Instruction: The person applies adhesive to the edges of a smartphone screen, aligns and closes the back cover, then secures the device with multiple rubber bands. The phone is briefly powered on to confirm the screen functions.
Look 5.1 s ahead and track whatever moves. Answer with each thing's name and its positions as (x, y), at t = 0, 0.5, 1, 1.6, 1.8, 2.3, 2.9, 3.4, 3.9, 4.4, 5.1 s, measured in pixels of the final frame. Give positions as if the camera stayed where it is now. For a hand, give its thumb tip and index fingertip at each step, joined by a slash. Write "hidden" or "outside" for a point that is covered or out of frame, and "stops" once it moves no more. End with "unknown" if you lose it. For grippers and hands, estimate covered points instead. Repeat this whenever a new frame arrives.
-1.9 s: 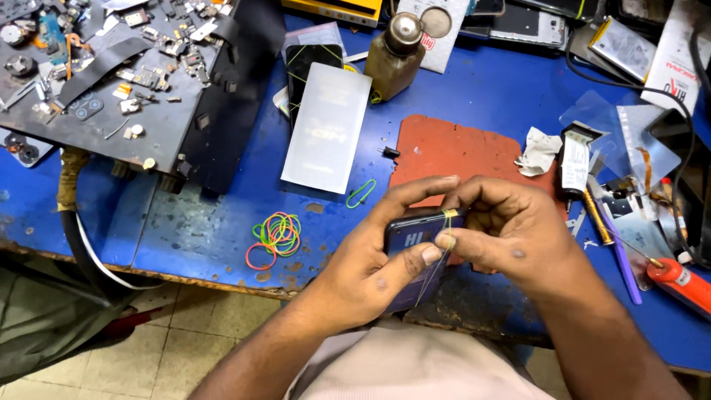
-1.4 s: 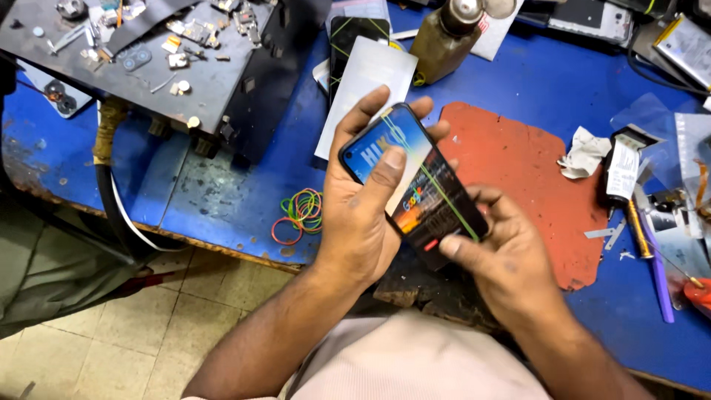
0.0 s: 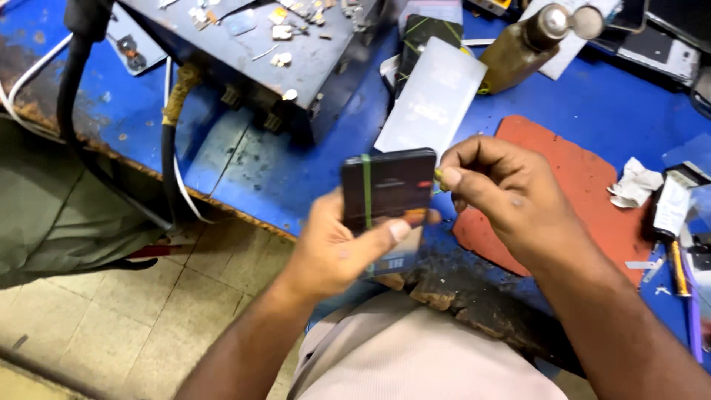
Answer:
blue smartphone: (388, 211) (469, 238) (490, 237) (466, 240) (491, 231) (432, 134) (569, 199) (518, 256) (516, 274) (264, 256) (411, 243)
light green rubber band: (368, 194) (451, 221) (474, 228) (443, 227) (470, 220) (396, 146) (520, 200) (514, 254) (506, 275) (238, 267) (393, 236)
yellow rubber band: (439, 177) (605, 175) (632, 221) (563, 217) (662, 232) (435, 177) (535, 191) (546, 268) (533, 280) (280, 248) (426, 238)
pink rubber band: hidden hidden hidden hidden hidden hidden hidden hidden hidden (380, 211) (464, 194)
left hand: (399, 225)/(412, 185) (484, 256)/(495, 224) (503, 251)/(509, 232) (483, 251)/(495, 221) (505, 246)/(513, 217) (434, 130)/(431, 87) (578, 207)/(567, 99) (525, 291)/(568, 225) (509, 306)/(550, 245) (269, 250)/(270, 200) (432, 237)/(444, 195)
right hand: (451, 175)/(446, 179) (627, 203)/(605, 165) (571, 232)/(633, 180) (549, 239)/(576, 196) (607, 260)/(656, 177) (490, 296)/(498, 301) (613, 287)/(588, 240) (558, 285)/(550, 232) (549, 284)/(541, 247) (389, 214)/(386, 195) (479, 183)/(466, 199)

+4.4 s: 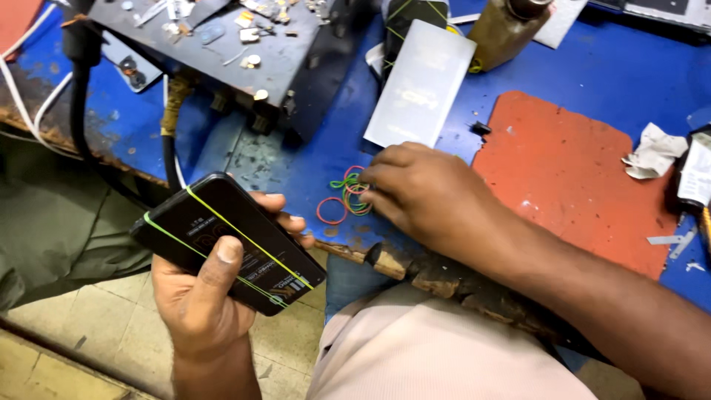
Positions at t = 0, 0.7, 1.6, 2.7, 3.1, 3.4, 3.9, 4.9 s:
blue smartphone: (231, 244) (384, 224) (497, 154) (430, 171) (426, 151) (418, 163) (438, 175) (520, 174)
light green rubber band: (206, 257) (366, 218) hidden (411, 186) (428, 183) (441, 181) (463, 177) (469, 205)
yellow rubber band: (247, 237) (399, 218) hidden (439, 163) (430, 160) (424, 158) (423, 174) (433, 201)
pink rubber band: (358, 196) (435, 171) (492, 165) (434, 169) (422, 138) (462, 208) (449, 209) (495, 166)
left hand: (234, 238)/(236, 191) (403, 217)/(416, 173) (501, 202)/(467, 87) (386, 109)/(450, 79) (472, 159)/(394, 84) (428, 150)/(452, 137) (407, 128)/(475, 103) (389, 159)/(431, 119)
right hand: (367, 197)/(362, 179) (448, 158)/(440, 176) (489, 220)/(533, 120) (477, 238)/(479, 188) (456, 220)/(474, 192) (498, 248)/(519, 235) (483, 262)/(505, 253) (581, 195)/(595, 173)

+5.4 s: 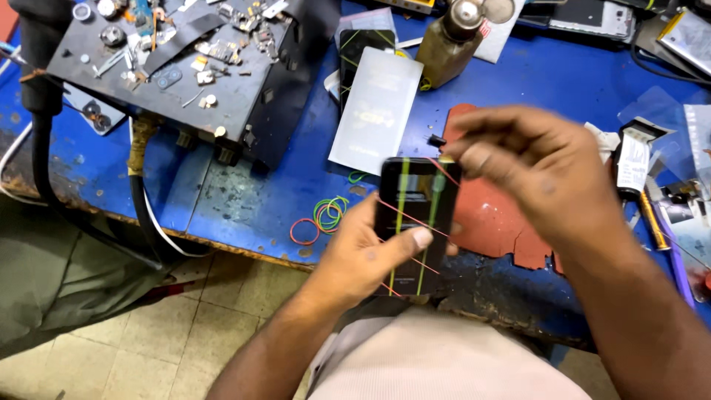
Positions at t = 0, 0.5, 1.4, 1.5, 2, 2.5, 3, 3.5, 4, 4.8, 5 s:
blue smartphone: (416, 226) (246, 240) (419, 231) (434, 233) (497, 188) (486, 168) (454, 158) (445, 189) (438, 166) (430, 154) (430, 149)
light green rubber band: (431, 222) (264, 240) (434, 225) (453, 222) hidden hidden hidden (470, 199) (446, 180) (409, 152) (413, 146)
yellow rubber band: (400, 222) (228, 249) (403, 216) (418, 219) hidden hidden hidden (442, 217) (443, 188) (443, 142) (446, 136)
pink rubber band: (414, 220) (256, 241) (421, 233) (434, 237) (443, 212) (453, 183) (464, 150) (468, 185) (453, 185) (431, 145) (433, 142)
green rubber band: hidden (396, 180) (497, 209) (522, 195) (516, 197) (486, 171) (448, 158) (492, 166) (444, 171) (465, 142) (453, 146)
left hand: (428, 232)/(434, 200) (243, 240)/(261, 197) (427, 238)/(445, 196) (447, 242)/(466, 199) (506, 197)/(488, 119) (503, 182)/(497, 112) (481, 166)/(436, 89) (464, 170)/(465, 111) (450, 167)/(410, 98) (450, 163)/(439, 119) (454, 155)/(436, 119)
right hand: (472, 156)/(462, 129) (403, 195)/(412, 180) (554, 217)/(573, 194) (536, 217)/(561, 188) (507, 210)/(513, 181) (482, 218)/(532, 158) (467, 242)/(482, 223) (520, 211)/(542, 206) (459, 240)/(474, 227) (537, 256)/(543, 237) (448, 273)/(447, 239)

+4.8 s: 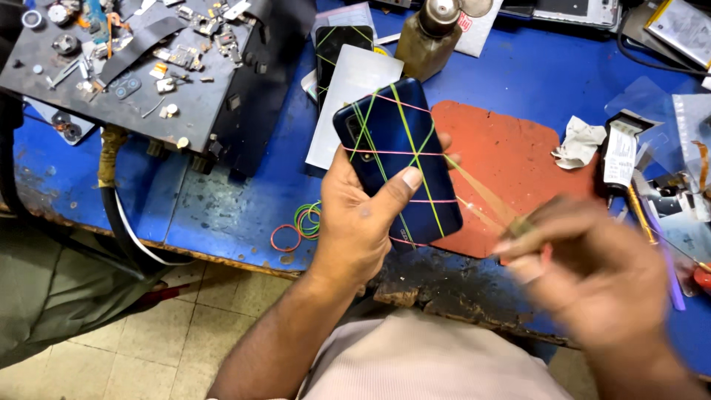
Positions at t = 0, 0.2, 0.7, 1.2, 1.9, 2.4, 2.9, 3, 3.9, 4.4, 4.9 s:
blue smartphone: (398, 163) (399, 158) (373, 155) (411, 177) (455, 209) (452, 216) (454, 223) (458, 221) (573, 257) (662, 281) (656, 276)
light green rubber band: (375, 161) (380, 155) (352, 157) hidden hidden (453, 209) (451, 216) (461, 213) (567, 241) (687, 288) (681, 284)
yellow rubber band: (411, 150) (415, 143) (383, 142) (418, 177) (451, 205) (447, 233) (452, 241) (456, 240) (526, 243) (633, 277) (628, 271)
pink rubber band: (398, 153) (401, 150) (372, 139) (399, 173) (456, 203) (460, 217) (460, 223) (463, 221) (543, 262) (663, 268) (656, 266)
green rubber band: (433, 150) (423, 153) (404, 165) (417, 161) (463, 202) (447, 206) (452, 211) (457, 211) (546, 234) (659, 276) (654, 271)
left hand: (418, 173)/(406, 126) (423, 164)/(404, 125) (392, 151)/(371, 112) (417, 189)/(412, 135) (448, 220)/(418, 130) (419, 206)/(424, 163) (427, 215)/(427, 167) (420, 211)/(434, 160) (578, 140)/(654, 155) unknown
right hand: (511, 269)/(516, 249) (424, 285)/(420, 250) (411, 293)/(398, 245) (461, 271)/(504, 204) (501, 246)/(509, 216) (450, 268)/(504, 186) (454, 265)/(492, 198) (452, 267)/(497, 192) (563, 278)/(532, 238) outside/(634, 243) (624, 345)/(637, 261)

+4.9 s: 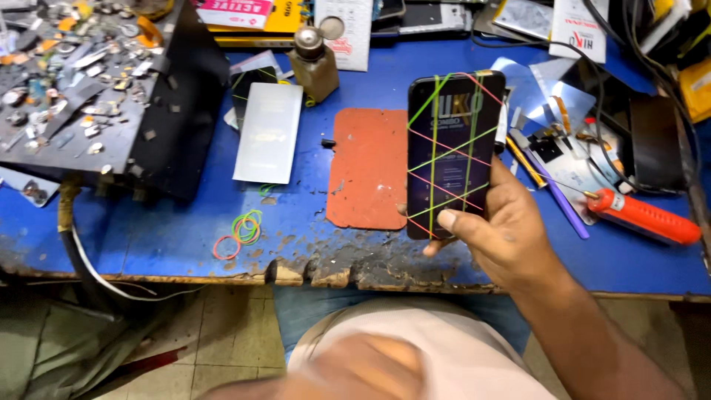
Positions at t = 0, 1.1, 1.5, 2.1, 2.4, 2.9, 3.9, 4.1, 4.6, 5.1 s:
blue smartphone: (453, 156) (467, 121) (505, 109) (486, 82) (451, 86) (448, 76) (455, 89) (455, 87) (448, 97) (455, 91)
light green rubber band: (470, 156) (487, 119) (524, 107) (505, 82) (471, 87) (468, 75) (470, 89) (469, 88) (458, 97) (470, 91)
yellow rubber band: (434, 158) (452, 124) (490, 110) (470, 83) (437, 87) (435, 78) (439, 89) stops
pink rubber band: (450, 148) (469, 114) (508, 101) (489, 74) (456, 80) (451, 70) (457, 85) (455, 83) (455, 97) (455, 122)
green rubber band: (450, 152) (468, 114) (507, 103) (487, 79) (453, 83) (450, 71) (455, 80) (456, 79) (458, 87) (459, 84)
left hand: outside (334, 154)/(343, 124) (344, 145)/(356, 126) (352, 172)/(360, 156) (347, 171)/(348, 158) (345, 172)/(347, 158) (384, 83)/(395, 46) (391, 84)/(406, 44) (448, 88)/(450, 15) (443, 121)/(441, 83)
right hand: (446, 216)/(444, 151) (470, 182)/(458, 118) (516, 170)/(504, 97) (489, 142)/(481, 77) (453, 128)/(449, 86) (448, 128)/(449, 72) (455, 152)/(450, 90) (449, 156)/(457, 87) (447, 150)/(449, 91) (459, 152)/(459, 91)

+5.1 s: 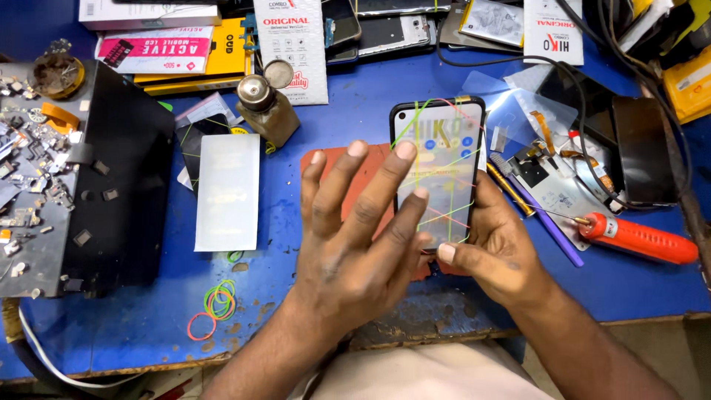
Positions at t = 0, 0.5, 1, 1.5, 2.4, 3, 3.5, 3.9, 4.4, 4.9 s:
blue smartphone: (437, 174) (435, 175) (431, 176) (424, 177) (429, 174) (428, 175) (425, 174) (426, 173) (429, 177) (416, 172)
light green rubber band: (453, 174) (451, 175) (448, 177) (443, 177) (446, 174) (446, 175) (444, 175) (445, 174) (448, 178) (437, 172)
yellow rubber band: (417, 172) (416, 153) (412, 162) (405, 147) (411, 176) (411, 177) (407, 176) (408, 175) (411, 179) (401, 173)
pink rubber band: (440, 211) (441, 213) (437, 214) (439, 221) (428, 213) (427, 211) (424, 210) (425, 209) (428, 214) (417, 204)
green rubber band: (440, 167) (440, 169) (438, 169) (432, 170) (430, 169) (428, 171) (425, 169) (426, 169) (431, 173) (418, 163)
left hand: (426, 230)/(420, 191) (431, 242)/(421, 204) (425, 251)/(417, 224) (425, 241)/(427, 197) (336, 246)/(349, 225) (331, 244)/(344, 225) (333, 246)/(349, 222) (334, 247)/(349, 226) (335, 249)/(349, 230) (328, 258)/(344, 236)
right hand: (449, 253)/(441, 169) (448, 253)/(441, 167) (447, 259)/(438, 168) (443, 260)/(434, 168) (434, 253)/(430, 168) (432, 236)/(428, 172) (426, 248)/(424, 170) (424, 253)/(427, 166) (425, 242)/(429, 167) (424, 235)/(425, 153)

